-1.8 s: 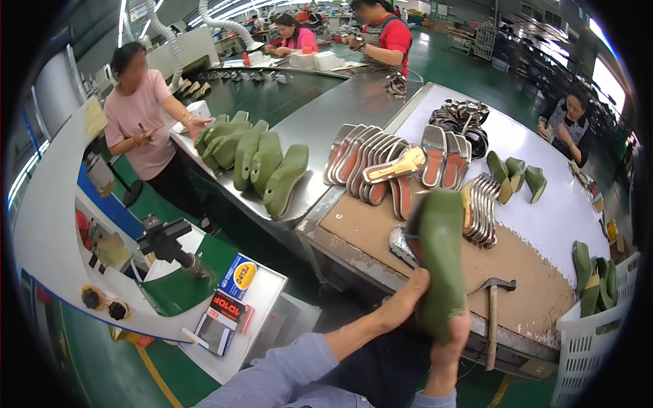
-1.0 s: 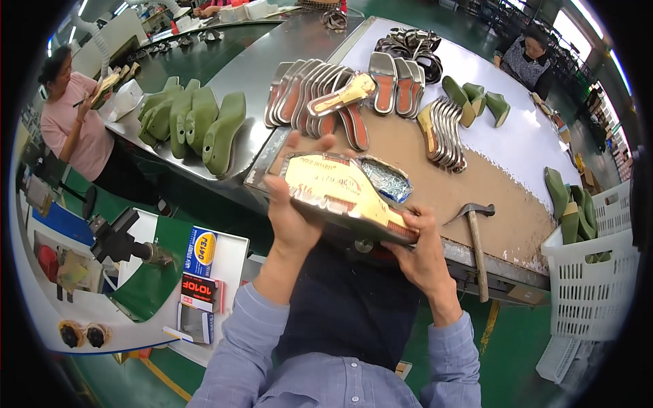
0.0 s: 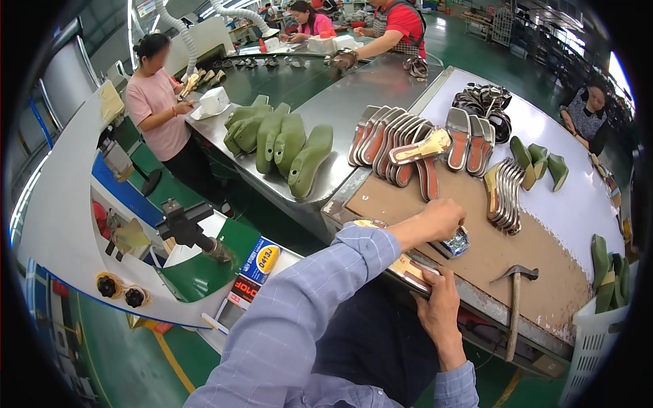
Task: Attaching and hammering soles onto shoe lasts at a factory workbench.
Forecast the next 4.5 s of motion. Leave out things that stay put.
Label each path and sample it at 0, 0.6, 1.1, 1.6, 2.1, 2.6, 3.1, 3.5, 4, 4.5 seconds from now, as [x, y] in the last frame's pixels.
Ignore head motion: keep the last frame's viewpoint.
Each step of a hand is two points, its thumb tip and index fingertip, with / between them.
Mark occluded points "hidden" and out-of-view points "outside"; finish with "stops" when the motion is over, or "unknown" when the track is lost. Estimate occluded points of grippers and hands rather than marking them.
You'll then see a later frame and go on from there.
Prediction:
wooden-handled hammer: [515, 298] [515, 298] [515, 298] [515, 304] [477, 285] [519, 318] [483, 301] [473, 301] [477, 296] [451, 295]
green shoe last: [403, 282] [386, 277] [391, 266] stops
silver-edged insole: [400, 265] [388, 260] [396, 257] [396, 258] [394, 257] stops
left hand: [453, 228]/[456, 226] [455, 225]/[458, 222] [431, 271]/[430, 267] [427, 276]/[425, 270] [429, 281]/[426, 274] [400, 289]/[417, 262] [404, 288]/[416, 263] [403, 290]/[415, 264] [402, 287]/[412, 261] [405, 287]/[424, 238]
right hand: [417, 293]/[430, 273] [410, 294]/[423, 272] [477, 302]/[499, 282] [504, 332]/[513, 311] [474, 330]/[484, 306] [490, 358]/[510, 333] [480, 352]/[497, 328] [474, 348]/[493, 326] [463, 337]/[485, 317] [443, 338]/[463, 315]

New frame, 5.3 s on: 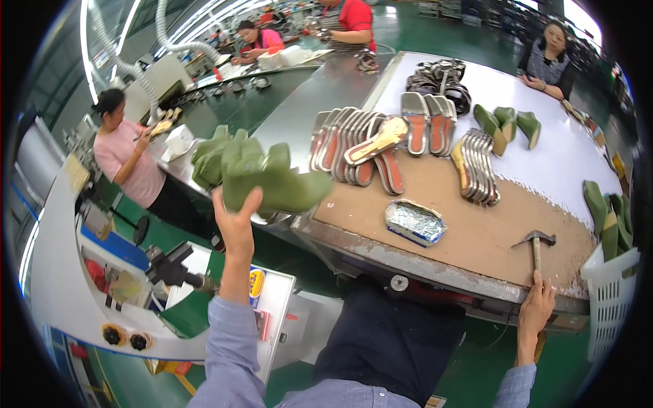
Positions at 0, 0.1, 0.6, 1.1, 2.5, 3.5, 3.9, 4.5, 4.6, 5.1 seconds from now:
green shoe last: [273, 188] [276, 201] [289, 183] stops
green shoe last: [530, 128] [530, 128] [530, 128] [530, 128] [441, 273] [371, 271] [391, 281] [372, 274] [362, 271] [363, 263]
silver-edged insole: [377, 141] [377, 141] [377, 141] [372, 109] [421, 237] [371, 252] [390, 265] [378, 258] [368, 255] [370, 255]
left hand: [270, 198]/[249, 184] [270, 211]/[254, 213] [323, 182]/[319, 161] [352, 141]/[346, 131] [401, 250]/[418, 237] [348, 228]/[353, 207] [427, 226]/[426, 221] [431, 213]/[429, 209] [426, 216]/[421, 214] [406, 265]/[408, 260]
right hand: [536, 288]/[539, 273] [534, 286]/[538, 272] [532, 292]/[536, 278] [542, 260]/[551, 249] [470, 211]/[483, 195] [396, 291]/[406, 265] [398, 290]/[413, 266] [394, 290]/[408, 265] [394, 290]/[407, 264] [525, 289]/[535, 270]

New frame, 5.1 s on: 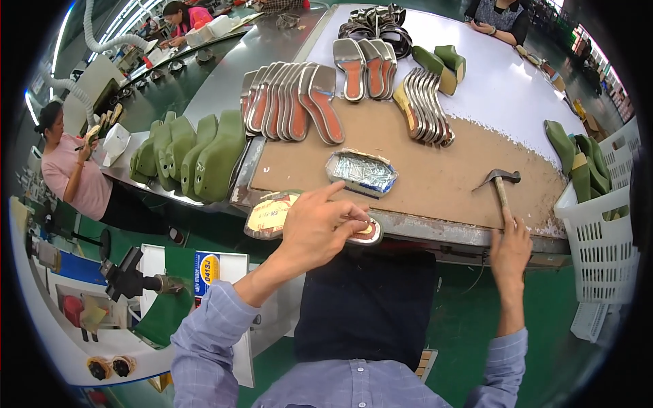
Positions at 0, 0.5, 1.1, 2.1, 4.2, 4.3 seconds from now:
wooden-handled hammer: [503, 198] [478, 208] [450, 228] [443, 219] [500, 204] [500, 204]
green shoe last: [313, 226] [315, 224] [317, 231] [316, 234] [283, 149] [283, 149]
silver-edged insole: hidden hidden hidden [451, 112] [446, 71] [458, 64]
left hand: [357, 222]/[358, 216] [355, 225]/[353, 220] [346, 241]/[343, 204] [350, 243]/[335, 208] [274, 171]/[241, 146] [294, 160]/[260, 131]
right hand: [497, 231]/[504, 210] [478, 264]/[489, 237] [448, 292]/[468, 259] [446, 280]/[461, 245] [463, 101]/[463, 101] [462, 102]/[462, 101]

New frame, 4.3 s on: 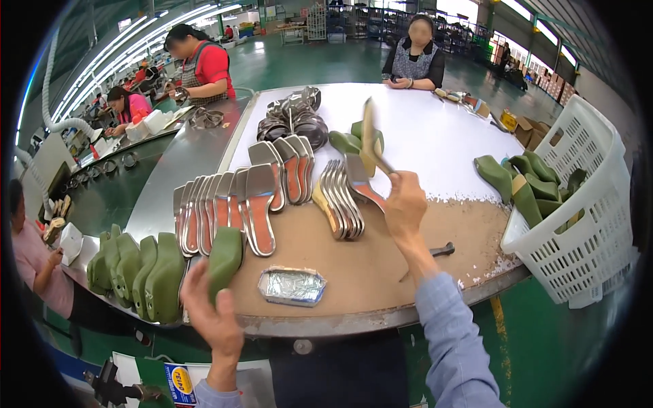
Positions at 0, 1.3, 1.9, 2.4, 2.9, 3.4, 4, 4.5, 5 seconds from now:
wooden-handled hammer: [439, 253] [439, 253] [439, 253] [439, 253] [439, 253] [440, 269] [406, 321] [414, 308] [372, 335]
green shoe last: [348, 146] [284, 349] [272, 352] [282, 350] [267, 348] stops
silver-edged insole: [374, 146] [208, 313] [253, 346] [271, 346] [260, 344] [264, 340] stops
left hand: [227, 290]/[193, 264] [248, 353]/[280, 321] [208, 338]/[202, 323] [309, 280]/[310, 272] [304, 282]/[301, 274] [297, 335]/[297, 331] [303, 340]/[301, 334] [291, 357]/[284, 328] [295, 356]/[286, 331]
right hand: [384, 186]/[384, 183] [328, 350]/[320, 310] [311, 354]/[296, 335] [309, 354]/[293, 336] [305, 352]/[293, 334] [454, 304]/[447, 286] [415, 374]/[423, 348] [416, 362]/[425, 332] [391, 372]/[388, 352]

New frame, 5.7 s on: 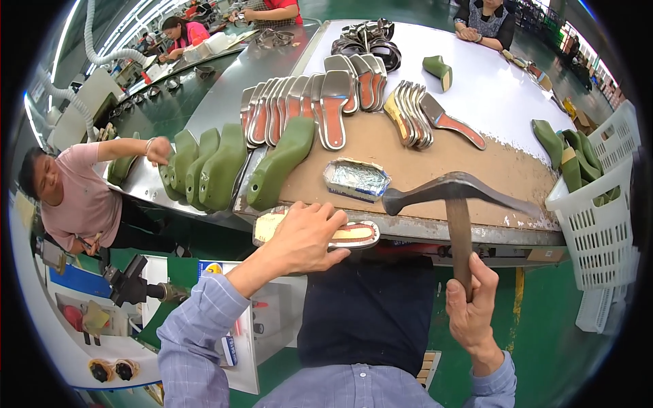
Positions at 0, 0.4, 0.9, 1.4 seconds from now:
wooden-handled hammer: [458, 219] [420, 232] [482, 172] [472, 99]
silver-edged insole: [316, 230] [317, 230] [317, 235] [314, 254]
left hand: [344, 251]/[339, 223] [343, 251]/[336, 221] [228, 164]/[210, 146] [211, 195]/[194, 197]
right hand: [454, 287]/[468, 262] [424, 281]/[436, 252] [506, 202]/[501, 183] [353, 270]/[346, 229]

